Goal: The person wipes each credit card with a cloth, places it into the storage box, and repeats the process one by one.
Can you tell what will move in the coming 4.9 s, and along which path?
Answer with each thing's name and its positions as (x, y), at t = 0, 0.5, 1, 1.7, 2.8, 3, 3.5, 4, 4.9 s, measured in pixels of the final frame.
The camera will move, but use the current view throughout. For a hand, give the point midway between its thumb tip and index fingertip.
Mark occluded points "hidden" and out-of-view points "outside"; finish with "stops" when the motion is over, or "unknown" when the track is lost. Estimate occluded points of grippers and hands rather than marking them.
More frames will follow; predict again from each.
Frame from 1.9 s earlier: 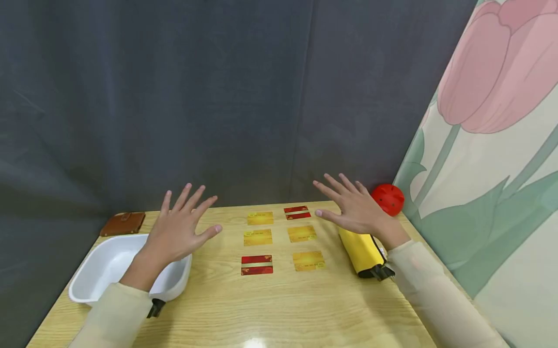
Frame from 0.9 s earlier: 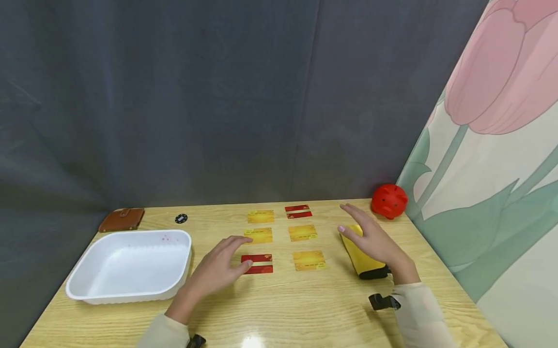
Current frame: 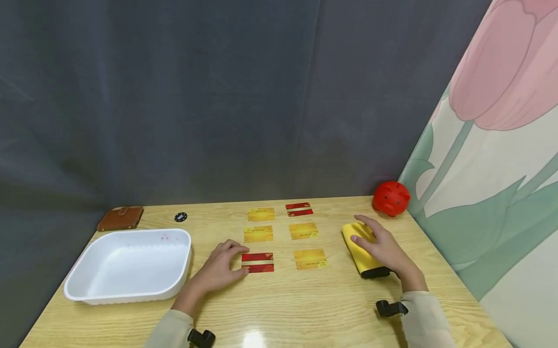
rolled yellow cloth: (363, 251) (362, 251) (362, 250) (363, 250) (331, 228) (325, 230) (293, 245) (292, 242) (320, 228)
red credit card: (258, 262) (258, 262) (257, 261) (259, 258) (264, 231) (265, 229) (260, 233) (263, 233) (270, 229)
left hand: (255, 260) (255, 263) (254, 262) (257, 256) (261, 232) (261, 231) (267, 232) (270, 230) (264, 229)
right hand: (360, 228) (360, 241) (359, 242) (362, 240) (332, 216) (325, 219) (291, 239) (289, 237) (321, 218)

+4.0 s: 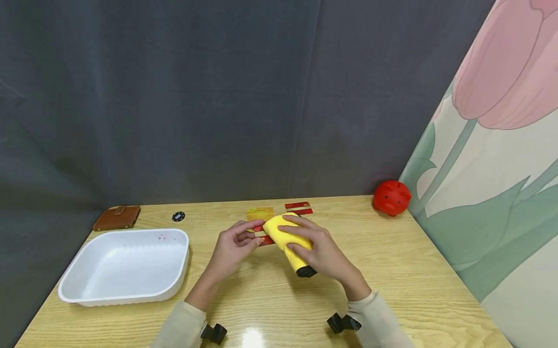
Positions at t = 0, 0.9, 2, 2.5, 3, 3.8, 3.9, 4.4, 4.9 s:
rolled yellow cloth: (292, 244) (320, 229) (320, 228) (320, 229) (320, 230) (292, 235) (289, 238) (285, 239) (297, 232)
left hand: (269, 231) (264, 230) (263, 233) (255, 226) (255, 221) (260, 223) stops
right hand: (289, 238) (321, 219) (322, 218) (321, 219) (320, 219) (291, 226) (286, 229) (281, 235) (296, 224)

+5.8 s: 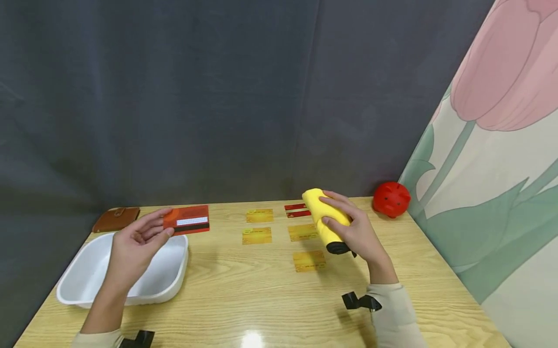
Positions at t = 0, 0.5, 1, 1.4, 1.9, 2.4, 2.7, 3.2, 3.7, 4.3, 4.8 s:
rolled yellow cloth: (326, 221) (328, 220) (327, 222) (327, 223) (327, 223) (326, 223) (327, 223) (332, 221) (339, 219) stops
red credit card: (187, 219) (153, 244) (148, 258) (149, 260) (152, 260) (152, 253) (159, 264) stops
left hand: (178, 221) (147, 243) (143, 254) (142, 252) (143, 255) (141, 252) (142, 248) (172, 232) (239, 224) (285, 239) (259, 230)
right hand: (328, 210) (330, 209) (328, 210) (328, 211) (327, 212) (327, 212) (327, 212) (333, 209) (340, 208) stops

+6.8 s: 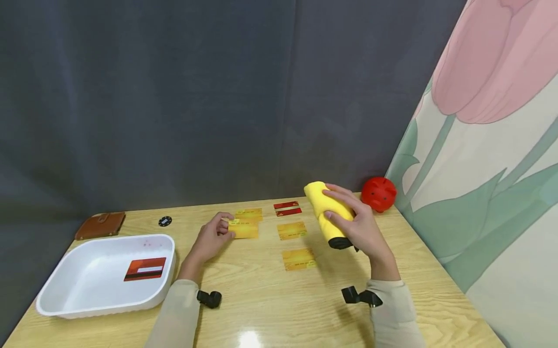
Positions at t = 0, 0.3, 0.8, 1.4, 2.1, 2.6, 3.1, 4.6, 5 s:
rolled yellow cloth: (330, 215) (327, 216) (314, 220) (287, 235) (277, 237) (303, 223) (307, 221) (308, 221) (293, 230)
yellow credit card: (243, 229) (244, 230) (245, 229) (250, 230) (249, 231) (254, 226) (258, 227) (251, 228) (251, 228)
left hand: (241, 228) (242, 227) (242, 232) (249, 234) (251, 232) (249, 232) (253, 235) (247, 231) (248, 230)
right hand: (331, 204) (328, 204) (315, 210) (283, 227) (275, 231) (303, 213) (308, 210) (309, 210) (291, 221)

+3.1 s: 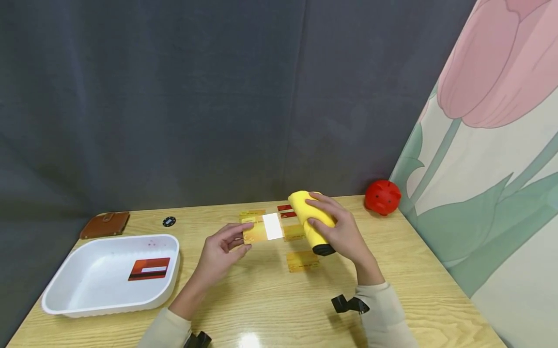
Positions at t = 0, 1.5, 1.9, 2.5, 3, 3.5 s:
rolled yellow cloth: (312, 222) (313, 222) (298, 232) (272, 247) (277, 240) (306, 225)
yellow credit card: (263, 228) (257, 229) (256, 229) (253, 231) (249, 232) (244, 230)
left hand: (258, 236) (252, 232) (253, 231) (255, 231) (255, 230) (237, 229)
right hand: (313, 212) (314, 211) (296, 223) (269, 243) (276, 235) (306, 216)

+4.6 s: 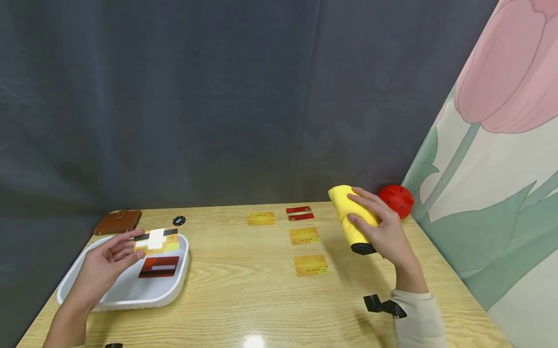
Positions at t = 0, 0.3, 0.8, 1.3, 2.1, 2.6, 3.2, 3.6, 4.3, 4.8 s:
yellow credit card: (156, 242) (156, 252) (158, 256) (157, 261) (158, 260) (160, 256) (164, 266) stops
left hand: (150, 243) (150, 247) (151, 248) (152, 249) (151, 249) (152, 251) (161, 237) (229, 214) (257, 212) (257, 216)

